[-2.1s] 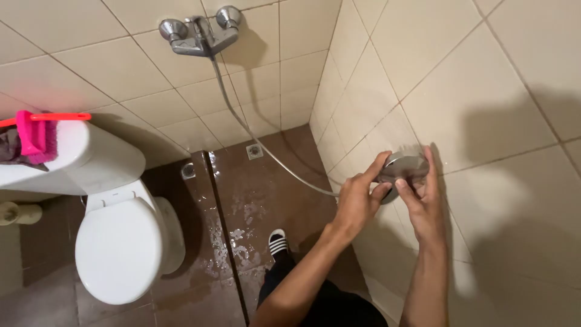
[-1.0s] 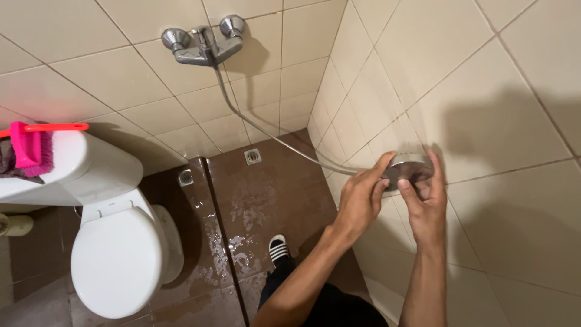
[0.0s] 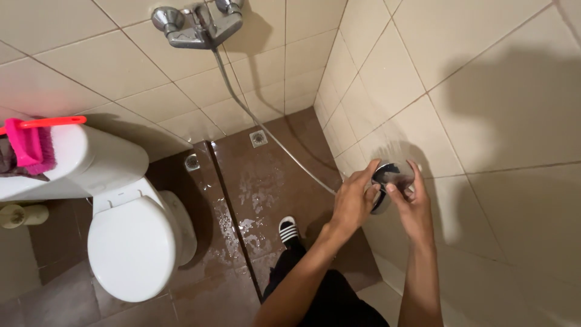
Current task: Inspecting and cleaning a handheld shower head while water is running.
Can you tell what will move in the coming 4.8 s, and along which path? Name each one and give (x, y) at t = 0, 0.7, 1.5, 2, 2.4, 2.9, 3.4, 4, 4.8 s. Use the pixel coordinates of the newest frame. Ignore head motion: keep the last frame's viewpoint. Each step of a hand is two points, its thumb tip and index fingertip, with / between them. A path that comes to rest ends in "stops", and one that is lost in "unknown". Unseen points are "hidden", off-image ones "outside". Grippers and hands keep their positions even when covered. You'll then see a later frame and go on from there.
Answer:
round chrome handheld shower head: (391, 177) (375, 175) (354, 110) (352, 106) (360, 108) (373, 113) (384, 115) (364, 107) (338, 101)
left hand: (377, 187)/(376, 160) (364, 184)/(359, 155) (349, 130)/(330, 95) (348, 125)/(326, 96) (356, 127)/(331, 99) (364, 128)/(341, 101) (372, 126)/(355, 98) (360, 129)/(341, 94) (335, 125)/(311, 95)
right hand: (389, 185)/(408, 160) (373, 182)/(391, 158) (353, 120)/(366, 87) (353, 113)/(359, 86) (363, 115)/(366, 88) (376, 119)/(379, 92) (385, 122)/(391, 97) (364, 116)/(368, 86) (338, 111)/(336, 86)

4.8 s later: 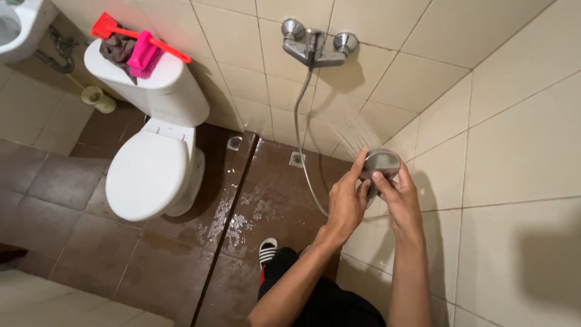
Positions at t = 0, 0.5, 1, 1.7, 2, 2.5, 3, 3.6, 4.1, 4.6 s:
round chrome handheld shower head: (380, 166) (405, 158) (440, 167) (422, 179) (427, 184) (421, 183) (389, 173) (351, 156) (312, 146) (289, 141)
left hand: (367, 183)/(363, 148) (387, 177)/(384, 145) (423, 186)/(424, 152) (407, 197)/(408, 163) (413, 201)/(414, 168) (407, 198)/(403, 166) (376, 190)/(373, 161) (333, 172)/(330, 142) (293, 163)/(287, 133) (270, 158)/(267, 126)
right hand: (376, 173)/(386, 154) (401, 167)/(412, 142) (434, 176)/(447, 153) (422, 182)/(425, 168) (426, 186)/(433, 169) (420, 186)/(431, 170) (384, 178)/(402, 159) (339, 162)/(365, 137) (302, 153)/(327, 128) (279, 148)/(306, 124)

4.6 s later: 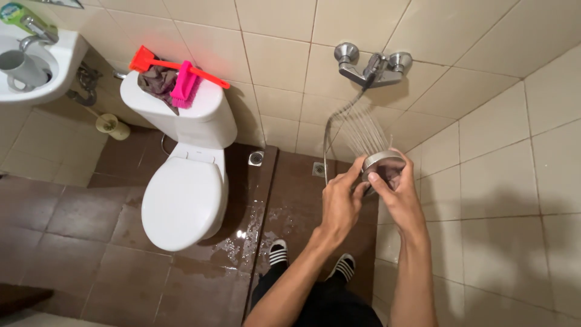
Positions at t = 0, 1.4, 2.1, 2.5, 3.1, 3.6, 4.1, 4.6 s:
round chrome handheld shower head: (383, 168) (355, 184) (356, 190) (334, 176) (303, 163) (303, 162) (315, 162) (309, 160)
left hand: (365, 186)/(364, 155) (343, 195)/(339, 168) (345, 202)/(339, 175) (325, 190)/(317, 161) (297, 178)/(285, 153) (296, 176)/(284, 150) (305, 177)/(298, 150) (301, 175)/(291, 151)
right hand: (372, 175)/(392, 149) (355, 187)/(368, 172) (356, 190)/(367, 182) (334, 174)/(344, 168) (301, 161)/(306, 154) (303, 160)/(309, 154) (315, 162)/(326, 148) (308, 160)/(320, 144)

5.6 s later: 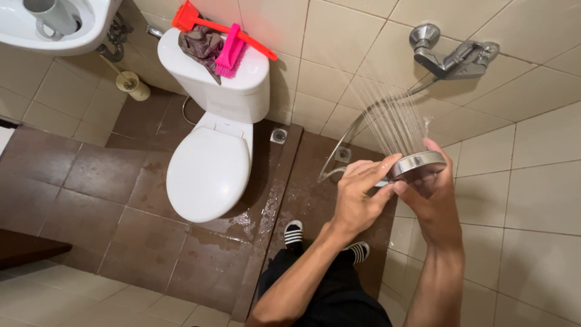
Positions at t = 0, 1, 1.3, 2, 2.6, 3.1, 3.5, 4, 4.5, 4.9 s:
round chrome handheld shower head: (415, 168) (435, 178) (423, 174) (398, 165) (451, 168) (508, 144) outside outside outside outside
left hand: (395, 189)/(397, 155) (420, 191)/(420, 155) (411, 187)/(403, 153) (386, 163)/(377, 135) (446, 186)/(437, 139) (485, 169)/(484, 124) outside outside outside outside
right hand: (399, 184)/(428, 142) (426, 187)/(448, 164) (419, 184)/(440, 154) (391, 197)/(419, 152) (460, 181)/(476, 150) (522, 157)/(533, 123) outside outside outside outside

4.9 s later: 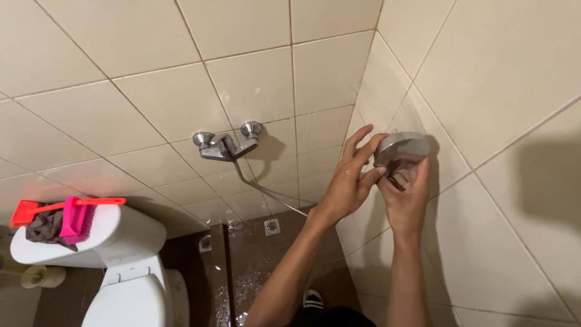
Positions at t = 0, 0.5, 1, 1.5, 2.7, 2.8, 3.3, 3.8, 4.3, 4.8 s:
round chrome handheld shower head: (401, 152) (388, 149) (347, 146) (322, 153) (290, 170) (287, 170) (289, 169) (293, 169) (287, 174) (297, 175)
left hand: (384, 170)/(385, 134) (371, 167)/(357, 148) (340, 170)/(323, 152) (318, 179)/(300, 162) (289, 196)/(271, 185) (287, 196)/(270, 185) (285, 194)/(264, 178) (290, 193)/(269, 176) (285, 197)/(266, 182) (289, 197)/(274, 174)
right hand: (379, 171)/(401, 149) (371, 169)/(390, 152) (340, 171)/(373, 131) (323, 181)/(346, 137) (296, 191)/(307, 147) (295, 191)/(305, 147) (296, 191)/(307, 147) (299, 187)/(312, 146) (292, 190)/(303, 151) (299, 188)/(315, 155)

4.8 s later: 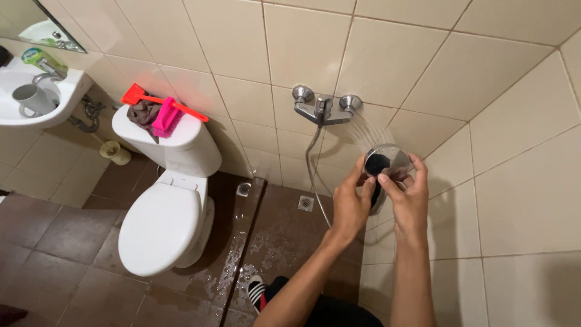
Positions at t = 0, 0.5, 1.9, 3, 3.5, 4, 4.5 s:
round chrome handheld shower head: (386, 164) (377, 169) (314, 104) (198, 94) (208, 113) (230, 123) (236, 128)
left hand: (372, 179)/(367, 153) (361, 184)/(355, 166) (288, 120)/(284, 87) (181, 107)/(175, 84) (186, 119)/(187, 101) (220, 143)/(212, 113) (233, 148)/(218, 115)
right hand: (380, 177)/(407, 154) (374, 177)/(394, 153) (306, 122)/(355, 93) (195, 110)/(223, 79) (208, 127)/(233, 101) (227, 135)/(249, 110) (234, 140)/(252, 112)

